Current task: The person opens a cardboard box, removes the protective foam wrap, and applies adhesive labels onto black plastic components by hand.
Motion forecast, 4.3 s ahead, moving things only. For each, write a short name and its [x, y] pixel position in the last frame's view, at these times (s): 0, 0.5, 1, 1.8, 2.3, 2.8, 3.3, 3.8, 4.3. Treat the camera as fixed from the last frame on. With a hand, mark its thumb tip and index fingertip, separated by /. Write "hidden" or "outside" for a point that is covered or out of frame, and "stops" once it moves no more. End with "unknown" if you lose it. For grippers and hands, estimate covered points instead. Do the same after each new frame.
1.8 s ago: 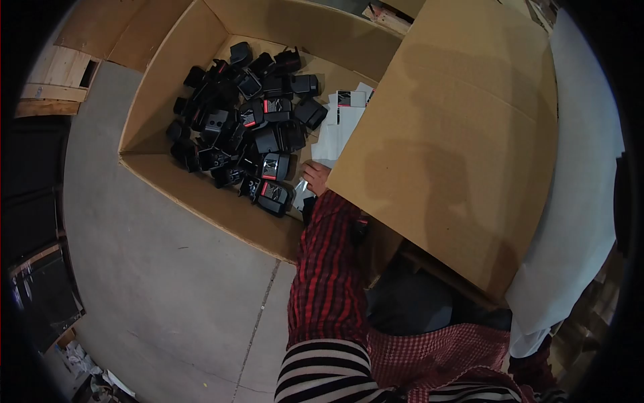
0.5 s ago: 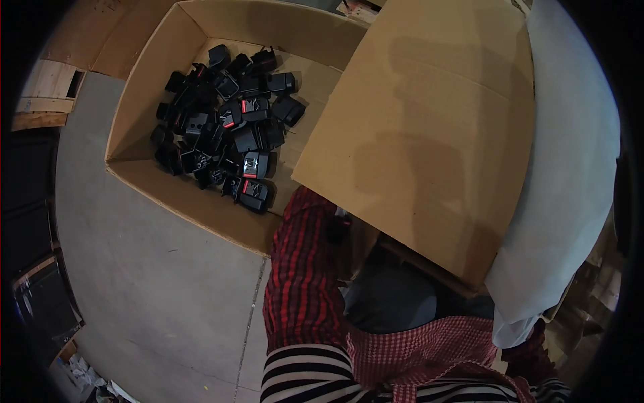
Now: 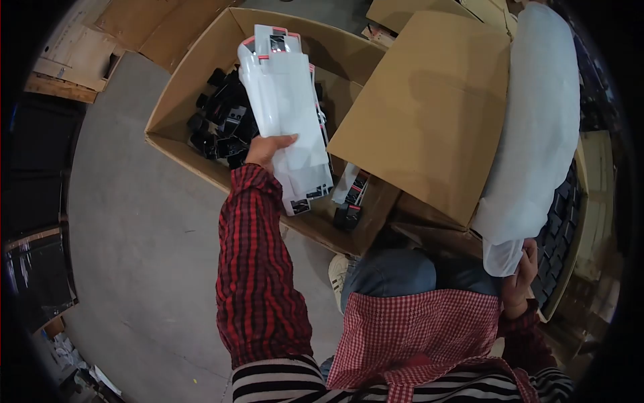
thick stack of white label sheets: [290, 116] [266, 112] [568, 230] [549, 207] [500, 142] stops
white foam wrap sheet: [533, 136] [533, 136] [526, 131] [511, 123] [397, 103] [406, 72] stops
small bunch of label strips: [351, 186] [351, 186] [351, 186] [351, 186] [351, 186] [339, 189] [321, 192] [294, 197] [389, 335]
left hand: [296, 137]/[290, 128] [290, 166]/[269, 139] [533, 309]/[533, 259] [480, 122]/[463, 85] [326, 157]/[318, 144] [342, 198]/[338, 191] [322, 191]/[319, 185] [295, 211]/[284, 192] [417, 379]/[420, 345]
right hand: [515, 257]/[511, 250] [514, 246]/[511, 244] [555, 307]/[549, 255] [553, 223]/[546, 202] [526, 194]/[539, 178] [507, 255]/[508, 232] [504, 253]/[501, 241] [506, 256]/[506, 246] [458, 370]/[494, 314]

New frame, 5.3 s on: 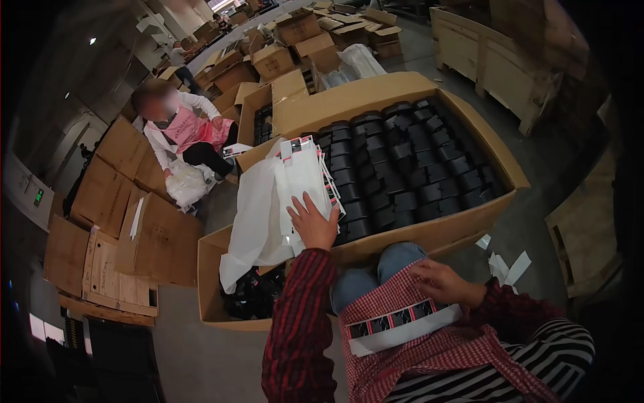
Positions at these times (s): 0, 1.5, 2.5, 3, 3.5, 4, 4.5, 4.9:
backing strip with three labels: hidden [361, 229] [394, 244] [418, 235] [385, 288] [386, 254] [398, 322] [398, 322]
partly used label strip: hidden [335, 221] [354, 248] [364, 269] [364, 258] [403, 237] hidden hidden
left hand: [334, 209]/[305, 196] [324, 240]/[337, 236] [336, 251]/[350, 240] [339, 254]/[347, 246] [370, 255]/[383, 253] [361, 258]/[371, 242] [385, 321]/[408, 289] [367, 335]/[355, 308]
right hand: [420, 286]/[412, 271] [380, 221]/[370, 218] [408, 252]/[404, 247] [431, 230]/[428, 230] [411, 283]/[412, 285] [405, 255]/[401, 254] [422, 303]/[405, 271] [423, 319]/[415, 296]

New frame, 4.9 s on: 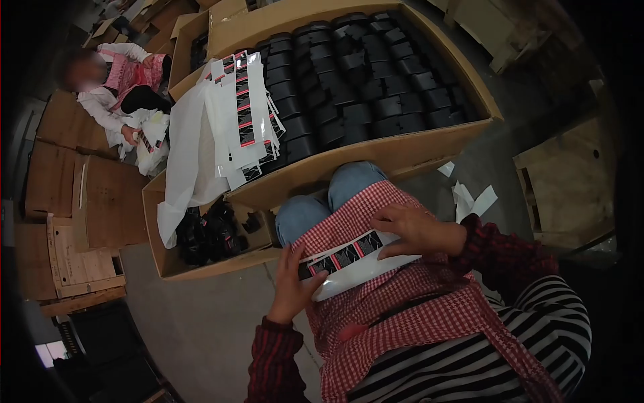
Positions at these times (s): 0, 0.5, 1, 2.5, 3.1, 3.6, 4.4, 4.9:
small bunch of label strips: [357, 262] [363, 258] [381, 247] [364, 257] [364, 261] [392, 272] [360, 247] [360, 246]
backing strip with three labels: [357, 260] [363, 256] [381, 246] [364, 256] [365, 259] [392, 272] [360, 245] [359, 237]
black plastic component: hidden hidden hidden [324, 223] [287, 239] [288, 234] [290, 225] [311, 215]
left hand: [322, 276]/[304, 245] [319, 270]/[297, 253] [332, 226]/[328, 218] [338, 232]/[316, 200] [279, 236]/[276, 229] [333, 203]/[294, 180] [281, 233]/[287, 222] [326, 225]/[320, 212]
right hand: [387, 257]/[374, 229] [379, 280]/[352, 250] [404, 181]/[395, 157] [322, 219]/[311, 182] [396, 254]/[386, 235] [283, 202]/[292, 195] [398, 242]/[379, 215] [391, 236]/[379, 225]

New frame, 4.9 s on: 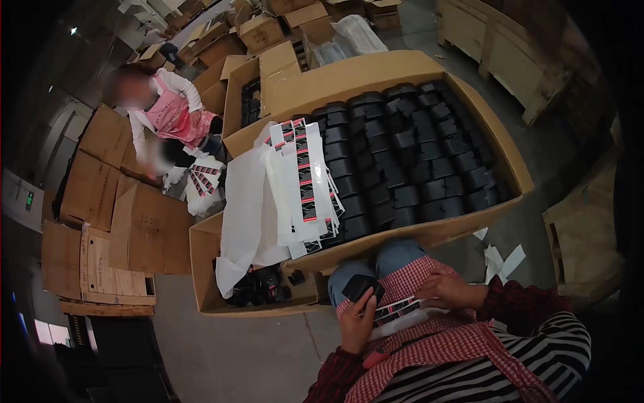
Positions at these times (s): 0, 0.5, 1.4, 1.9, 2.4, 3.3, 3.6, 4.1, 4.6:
backing strip with three labels: [401, 309] [388, 292] [390, 300] [402, 292] [399, 317] stops
black plastic component: [363, 290] [365, 286] [373, 287] [366, 291] [359, 295] [379, 301] [355, 286] [363, 287] [361, 287]
black and red adhesive label: hidden hidden hidden hidden [422, 282] [352, 228] [360, 290] stops
left hand: [375, 299]/[371, 288] [380, 293]/[378, 288] [389, 292]/[386, 290] [381, 299]/[386, 304] [374, 313]/[372, 302] [384, 311]/[334, 275] [366, 299]/[313, 269] [377, 304]/[339, 265] [373, 304]/[332, 264]
right hand: [426, 308]/[417, 298] [404, 291]/[390, 273] [402, 287]/[395, 271] [429, 285]/[426, 282] [435, 277]/[432, 263] [366, 270]/[369, 212] [379, 281]/[376, 274] [378, 284]/[395, 282] [374, 287]/[398, 285]

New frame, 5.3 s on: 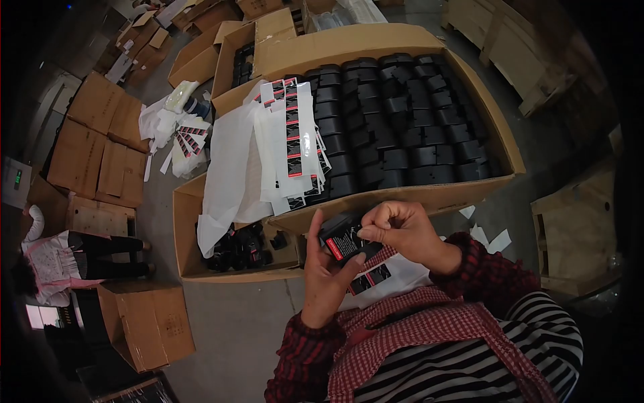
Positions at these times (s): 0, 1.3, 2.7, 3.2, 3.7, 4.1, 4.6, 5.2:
left hand: [364, 257]/[323, 212] [363, 257]/[325, 214] [363, 257]/[330, 216] [362, 259]/[332, 217] [363, 260]/[334, 217] [362, 257]/[334, 216] [364, 255]/[336, 217] [343, 246]/[336, 225]
right hand: [364, 232]/[389, 233] [362, 233]/[388, 235] [361, 238]/[370, 232] [363, 240]/[370, 235] [361, 240]/[377, 238] [361, 240]/[378, 233] [360, 241]/[372, 230] [379, 210]/[387, 184]

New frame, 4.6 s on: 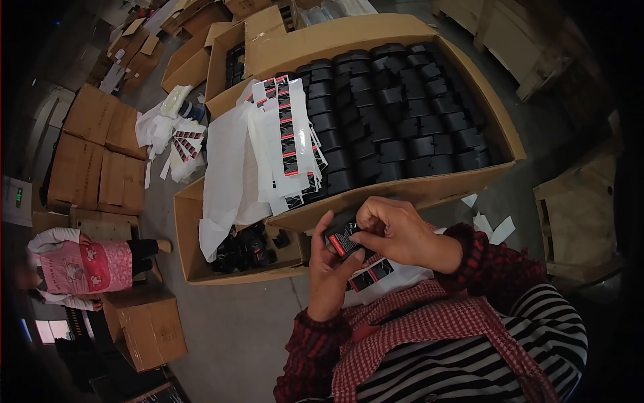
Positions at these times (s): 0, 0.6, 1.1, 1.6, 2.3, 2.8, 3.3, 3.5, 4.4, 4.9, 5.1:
small bunch of label strips: [384, 278] [384, 278] [384, 278] [384, 278] [387, 275] [402, 266] [404, 267] [402, 267] [416, 269] stops
backing strip with three labels: [384, 276] [384, 276] [384, 276] [384, 276] [387, 272] [402, 261] [405, 262] [403, 261] [418, 265] stops
black plastic component: [349, 237] [351, 242] [350, 262] [252, 248] hidden hidden hidden hidden hidden hidden hidden
black and red adhesive label: [347, 239] [344, 241] [342, 259] hidden hidden hidden hidden hidden hidden hidden hidden
black plastic component: hidden hidden hidden hidden hidden [489, 148] [485, 148] [501, 127] [397, 179] [393, 231] [340, 239]
left hand: [363, 253]/[332, 215] [341, 245]/[333, 223] [342, 255]/[334, 242] [256, 251]/[259, 249] [355, 238]/[354, 227] [353, 262]/[354, 256] [357, 253]/[360, 246] [348, 256]/[350, 250] [391, 198]/[397, 182] [392, 225]/[395, 220] [336, 235]/[342, 226]
right hand: [358, 238]/[369, 227] [376, 206]/[382, 179] [353, 242]/[346, 230] [369, 235]/[365, 233] [411, 238]/[405, 228] [483, 142]/[485, 129] [490, 151]/[489, 147] [506, 126]/[503, 124] [407, 199]/[394, 147] [386, 190]/[383, 199] [400, 235]/[398, 224]

